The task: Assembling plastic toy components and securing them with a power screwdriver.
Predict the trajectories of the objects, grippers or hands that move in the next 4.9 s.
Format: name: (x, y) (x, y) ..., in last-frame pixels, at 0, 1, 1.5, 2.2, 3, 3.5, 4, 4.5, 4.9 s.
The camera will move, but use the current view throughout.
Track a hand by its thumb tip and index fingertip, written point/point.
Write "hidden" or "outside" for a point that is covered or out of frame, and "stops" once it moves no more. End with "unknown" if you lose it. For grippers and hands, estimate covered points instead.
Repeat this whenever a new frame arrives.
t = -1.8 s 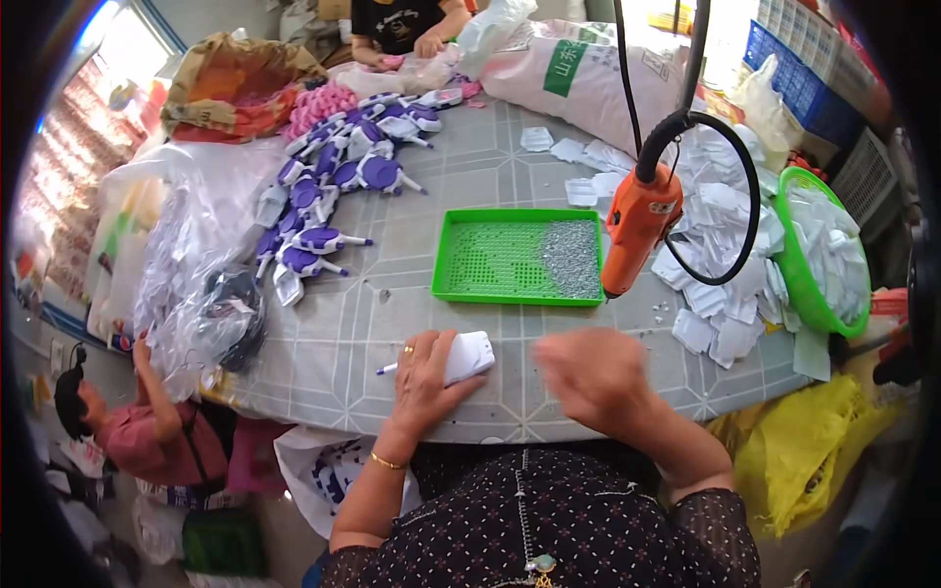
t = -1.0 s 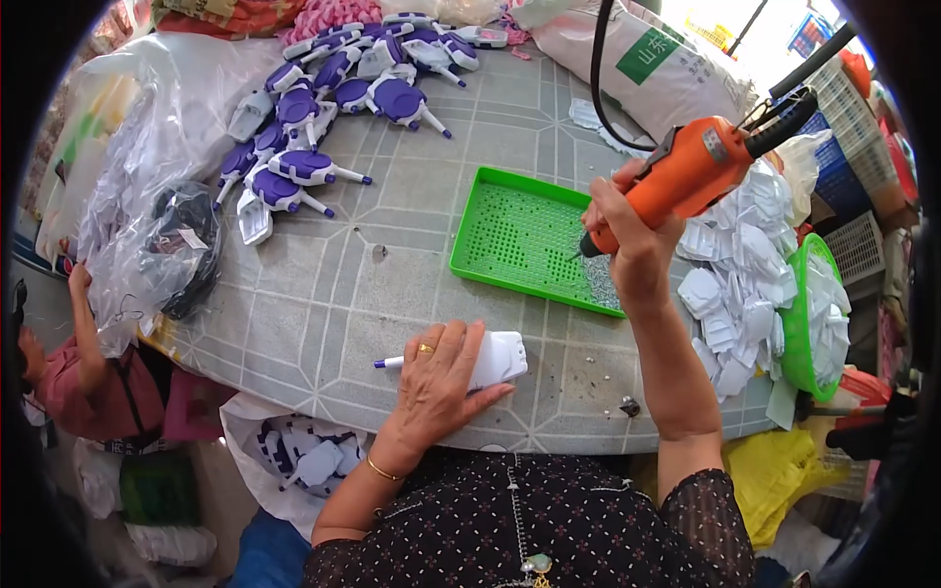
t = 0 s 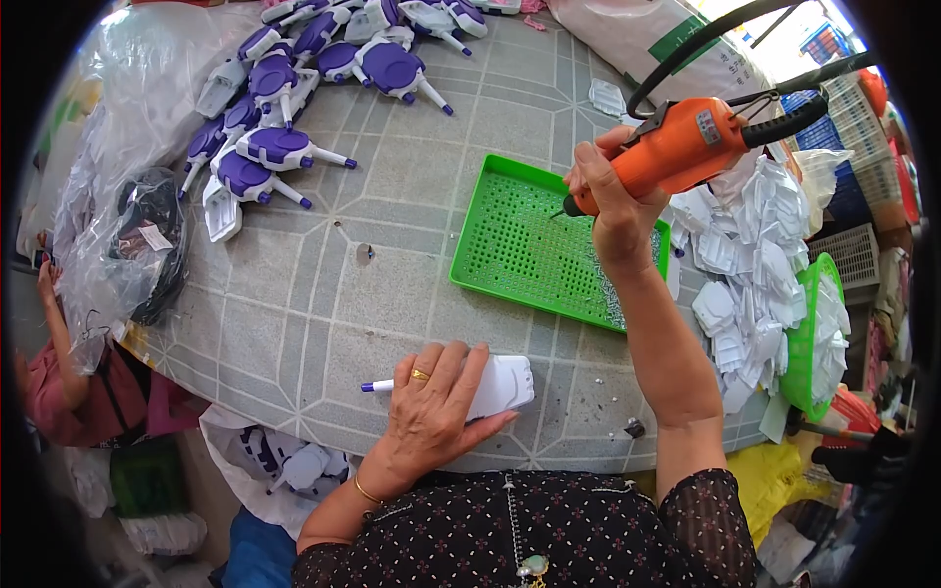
orange power screwdriver: (666, 154) (693, 397) (677, 397) (682, 361) (786, 321) stops
white and purple toy walkie-talkie: (475, 385) (471, 385) (469, 385) (469, 381) (312, 459) (307, 495) hidden hidden hidden
white and purple toy walkie-talkie: (279, 147) (279, 147) (279, 147) (279, 147) (279, 147) (301, 160) (446, 501) (479, 402) (489, 410)
white plastic battery cover: hidden hidden hidden hidden hidden hidden (781, 379) (711, 307) (695, 304)
right hand: (582, 150)/(597, 144) (582, 389)/(619, 349) (574, 384)/(611, 347) (550, 360)/(588, 338) (417, 277)/(400, 253) (364, 184)/(373, 183) (548, 500)/(548, 492) (686, 318)/(702, 286) (683, 309)/(698, 295)

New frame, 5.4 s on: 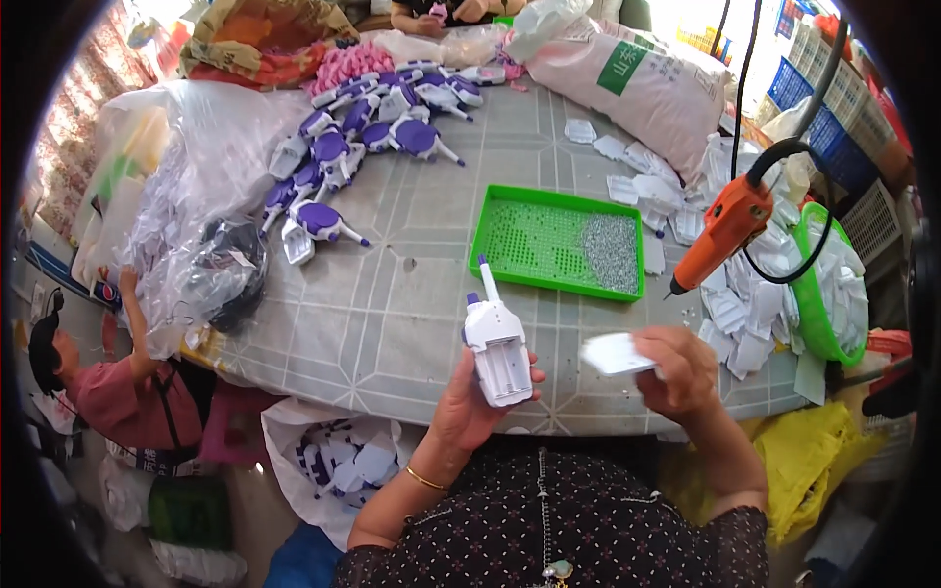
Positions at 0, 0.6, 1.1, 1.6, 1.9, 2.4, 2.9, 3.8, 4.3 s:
orange power screwdriver: (723, 235) (723, 235) (723, 235) (723, 235) (723, 235) (723, 235) (723, 235) (733, 223) (658, 172)
white and purple toy walkie-talkie: (497, 350) (481, 349) (486, 349) (491, 351) (491, 352) (488, 346) (491, 339) (526, 346) (525, 343)
white plastic battery cover: (616, 353) (482, 364) (491, 371) (496, 369) (500, 367) (492, 361) (509, 345) (556, 334) (544, 325)
left hand: (458, 346)/(514, 334) (463, 355)/(497, 329) (475, 363)/(482, 327) (477, 368)/(487, 331) (480, 368)/(486, 332) (475, 356)/(492, 334) (485, 360)/(487, 331) (544, 372)/(526, 323) (546, 370)/(523, 324)
right hand: (644, 353)/(647, 337) (523, 396)/(509, 350) (526, 406)/(506, 356) (529, 405)/(507, 366) (533, 401)/(511, 363) (529, 392)/(506, 356) (519, 388)/(500, 339) (683, 259)/(715, 225) (602, 193)/(622, 172)

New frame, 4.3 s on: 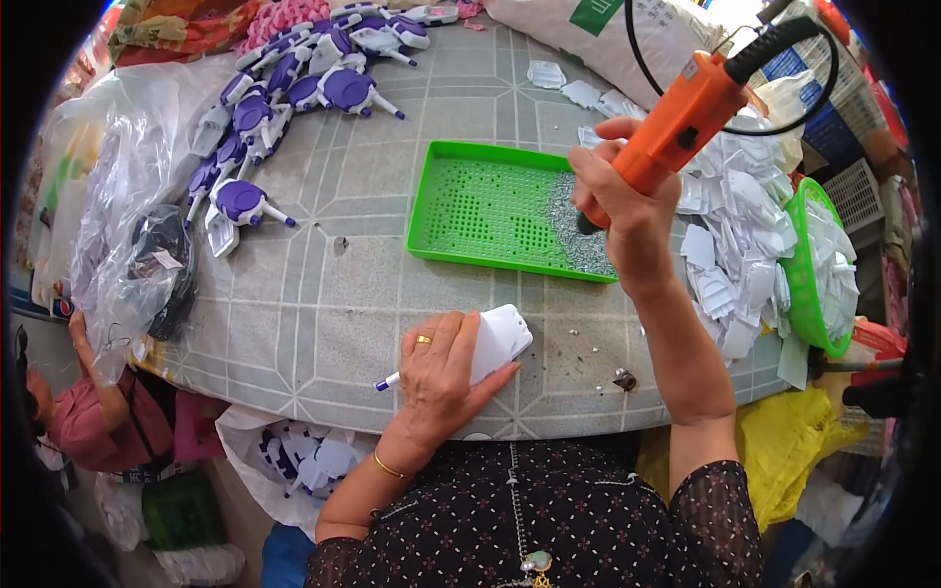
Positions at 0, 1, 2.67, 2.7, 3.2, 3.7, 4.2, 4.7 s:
orange power screwdriver: (666, 137) (594, 135) (656, 258) (655, 258) (651, 263) (654, 273) (654, 234) (741, 199)
right hand: (578, 155)/(605, 128) (510, 159)/(531, 134) (564, 291)/(580, 233) (563, 291)/(579, 234) (553, 293)/(573, 245) (554, 298)/(581, 269) (525, 277)/(562, 263) (657, 210)/(676, 179)

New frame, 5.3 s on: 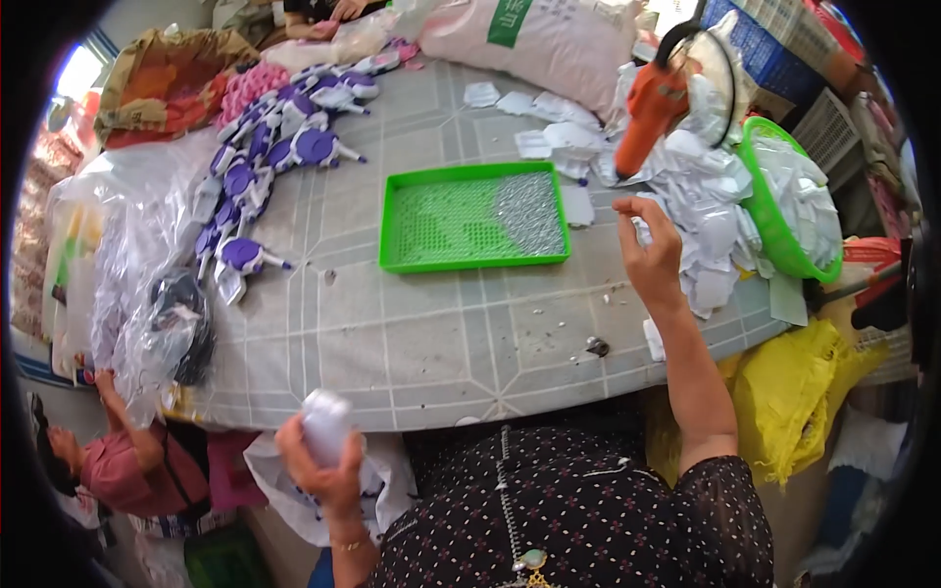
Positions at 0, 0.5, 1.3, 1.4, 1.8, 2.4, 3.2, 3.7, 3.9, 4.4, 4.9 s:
white and purple toy walkie-talkie: (325, 429) (340, 459) hidden hidden hidden hidden hidden hidden hidden hidden hidden
white and purple toy walkie-talkie: (243, 256) (243, 256) (242, 257) (243, 251) (266, 241) (369, 367) (421, 359) (411, 359) (415, 368) (420, 371) (421, 374)
white plastic battery cover: hidden hidden hidden hidden hidden (607, 197) (462, 352) (433, 364) (433, 378) (445, 390) (443, 392)
left hand: (348, 435)/(304, 417) (356, 451)/(329, 439) (260, 264)/(270, 247) (258, 262)/(266, 247) (262, 236)/(252, 216) (313, 350)/(369, 315) (392, 364)/(401, 310) (380, 359)/(397, 317) (386, 361)/(407, 326) (380, 360)/(407, 327) (378, 368)/(415, 326)
right hand: (627, 221)/(622, 204) (565, 158)/(570, 126) (655, 250)/(643, 222) (658, 262)/(646, 236) (520, 301)/(509, 290) (613, 212)/(615, 178) (489, 350)/(493, 333) (452, 378)/(442, 336) (466, 403)/(426, 358) (472, 424)/(433, 369) (470, 431)/(438, 370)

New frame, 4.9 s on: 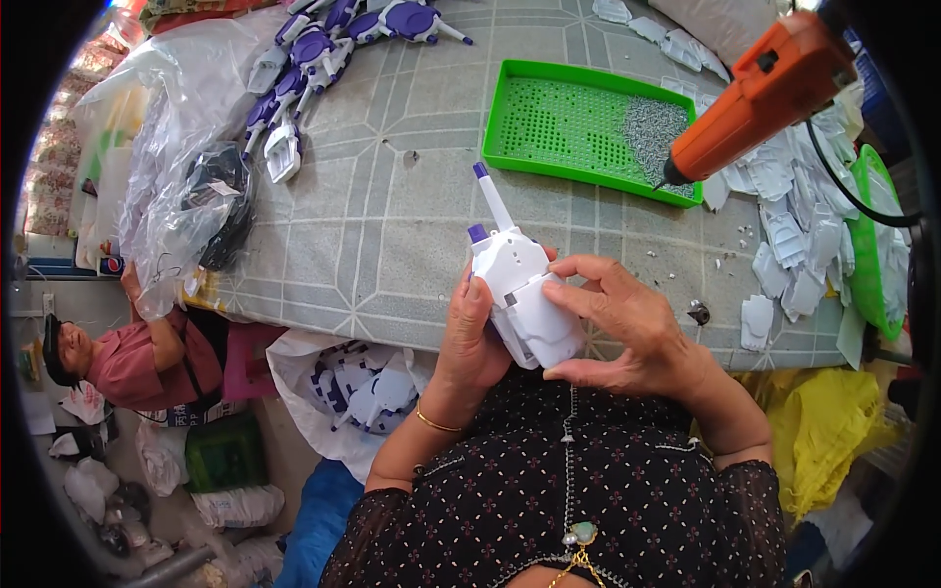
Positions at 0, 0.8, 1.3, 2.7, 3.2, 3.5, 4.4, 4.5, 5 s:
orange power screwdriver: (760, 100) (760, 100) (760, 100) (666, 55) (678, 64) (684, 64) (731, 144) (729, 146) (715, 145)
white and purple toy walkie-talkie: (525, 297) (512, 271) (547, 270) (547, 264) stops
white plastic battery cover: (544, 323) (535, 283) (569, 273) (570, 259) stops
left hand: (468, 277)/(514, 234) (465, 261)/(495, 229) (565, 302)/(560, 226) (570, 287)/(554, 229) stops
right hand: (560, 378)/(549, 296) (543, 329)/(538, 259) (592, 298)/(571, 254) (584, 75)/(605, 65) (595, 80)/(614, 61) (598, 84)/(618, 64) (659, 175)/(670, 132) (657, 179)/(668, 136) (644, 180)/(660, 140)

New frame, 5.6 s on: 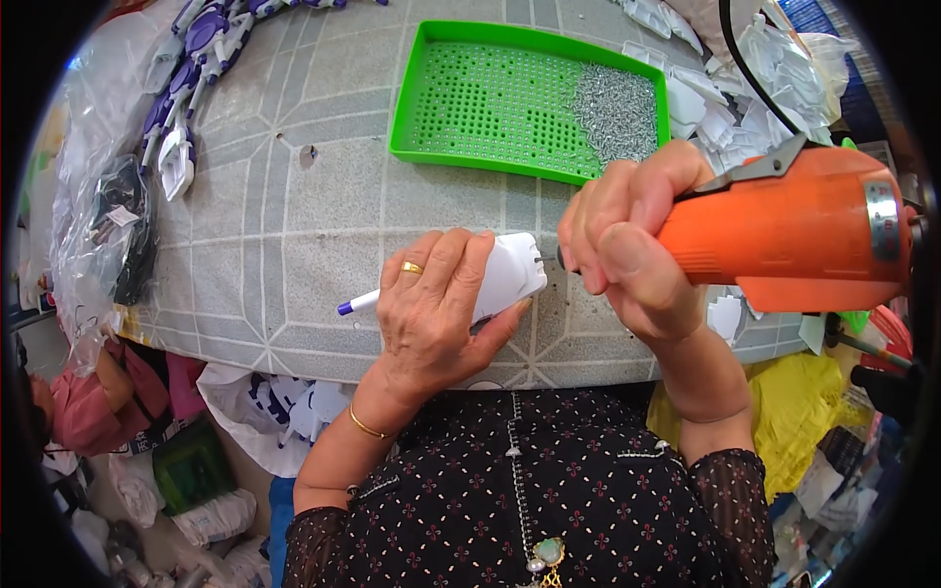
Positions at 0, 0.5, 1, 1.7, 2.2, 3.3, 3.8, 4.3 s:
orange power screwdriver: (757, 235) (871, 234) (790, 108) stops
white and purple toy walkie-talkie: (479, 279) (471, 280) (289, 399) hidden hidden hidden hidden hidden
white and purple toy walkie-talkie: outside outside outside (204, 197) (398, 341) (504, 328) (473, 322) (470, 329)
white plastic battery cover: (509, 269) (506, 270) (287, 384) hidden hidden hidden hidden hidden
white plastic battery cover: hidden hidden hidden hidden hidden (524, 327) (516, 314) (495, 351)
left hand: (511, 302)/(486, 235) (508, 303)/(483, 241) (307, 394)/(264, 393) (243, 339)/(146, 328) (389, 352)/(405, 295) (439, 294)/(530, 274) (441, 315)/(490, 255) (437, 313)/(478, 261)
right hand: (599, 229)/(644, 207) (722, 170)/(758, 146) (490, 104)/(470, 55) (321, 195)/(342, 186) (732, 147)/(735, 142) (560, 350)/(527, 308) (529, 355)/(528, 294) (527, 377)/(502, 359)

